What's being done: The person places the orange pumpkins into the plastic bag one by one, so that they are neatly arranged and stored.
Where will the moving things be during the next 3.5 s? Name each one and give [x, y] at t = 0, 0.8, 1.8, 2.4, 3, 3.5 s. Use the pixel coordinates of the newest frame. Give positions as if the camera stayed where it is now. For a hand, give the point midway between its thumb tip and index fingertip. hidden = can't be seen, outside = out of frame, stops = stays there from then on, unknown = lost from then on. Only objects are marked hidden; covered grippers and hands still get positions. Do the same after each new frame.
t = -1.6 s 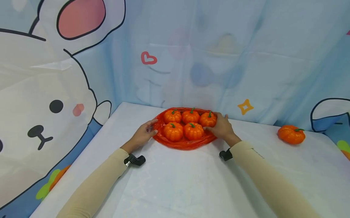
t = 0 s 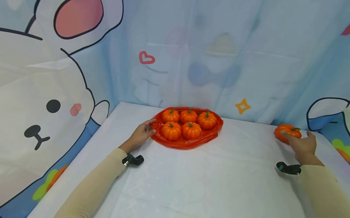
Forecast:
small orange pumpkin: [288, 133] [288, 133] [289, 133] [277, 130] [260, 126] [246, 123]
right hand: [304, 133] [299, 131] [300, 132] [288, 128] [271, 123] [257, 120]

